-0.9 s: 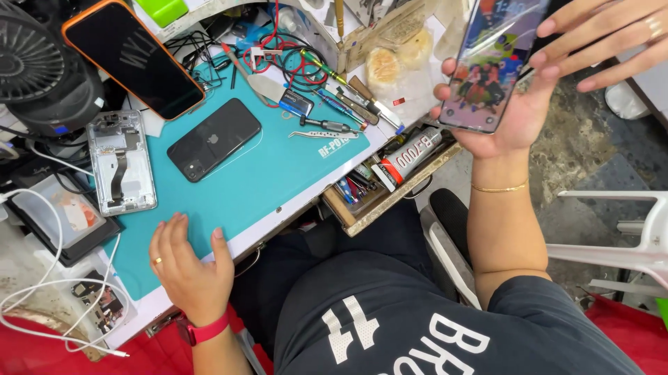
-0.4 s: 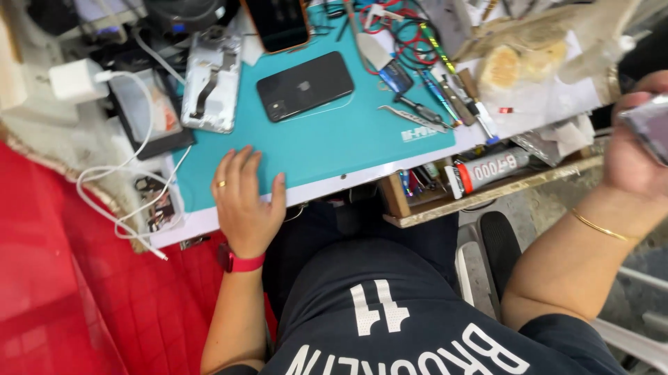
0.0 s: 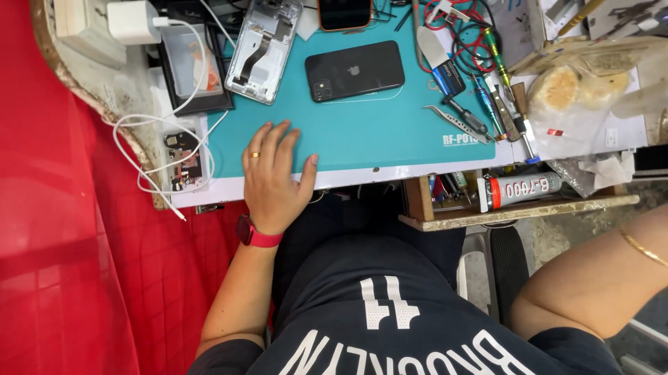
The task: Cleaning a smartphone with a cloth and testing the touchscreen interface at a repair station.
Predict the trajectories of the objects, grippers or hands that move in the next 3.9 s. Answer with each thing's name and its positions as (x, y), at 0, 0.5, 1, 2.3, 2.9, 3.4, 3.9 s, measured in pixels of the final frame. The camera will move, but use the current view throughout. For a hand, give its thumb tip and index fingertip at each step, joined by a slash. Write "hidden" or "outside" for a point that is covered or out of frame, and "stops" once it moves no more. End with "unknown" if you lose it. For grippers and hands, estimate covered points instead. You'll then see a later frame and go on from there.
black iPhone: (355, 71) (354, 69) (360, 55) (352, 102) (352, 108) (362, 139) (371, 163)
left hand: (313, 155)/(299, 133) (308, 151)/(293, 128) (307, 144)/(290, 119) (373, 128)/(321, 87) (371, 139)/(320, 86) (343, 145)/(373, 113) (338, 141)/(401, 151)
right hand: (664, 115)/(660, 62) (359, 97)/(345, 44) (370, 66)/(374, 40) (447, 117)/(443, 109) (461, 111)/(467, 102) (449, 112)/(453, 106) (441, 116)/(445, 110)

